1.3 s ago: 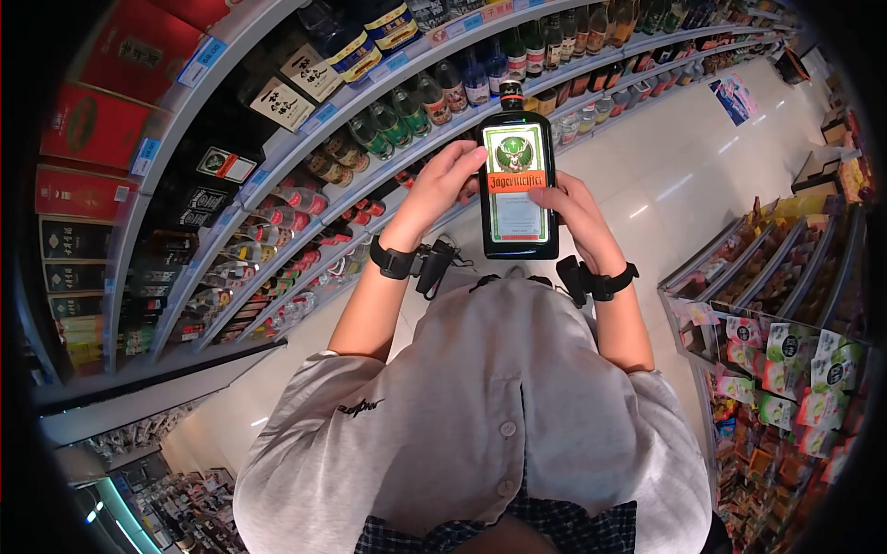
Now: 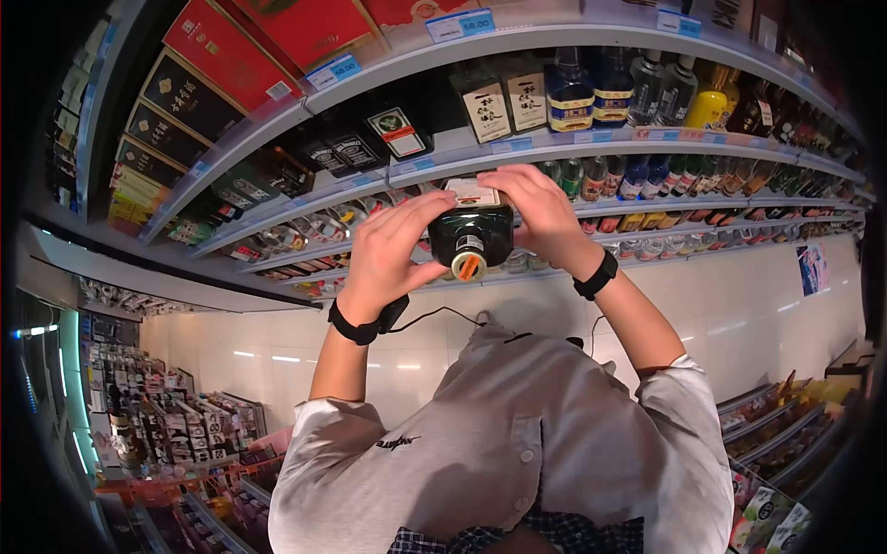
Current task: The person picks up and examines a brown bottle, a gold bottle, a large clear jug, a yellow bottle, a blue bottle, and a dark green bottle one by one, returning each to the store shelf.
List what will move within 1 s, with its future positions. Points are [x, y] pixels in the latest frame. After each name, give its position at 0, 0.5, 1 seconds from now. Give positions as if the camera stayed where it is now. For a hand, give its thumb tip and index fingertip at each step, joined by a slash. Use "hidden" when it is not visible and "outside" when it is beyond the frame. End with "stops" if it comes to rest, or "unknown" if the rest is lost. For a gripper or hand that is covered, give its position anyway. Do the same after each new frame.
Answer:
dark green Jägermeister bottle: [471, 230] [416, 156] [423, 134]
left hand: [452, 258]/[452, 201] [391, 182]/[387, 136] [404, 157]/[393, 114]
right hand: [503, 227]/[486, 185] [450, 152]/[432, 118] [455, 140]/[445, 108]

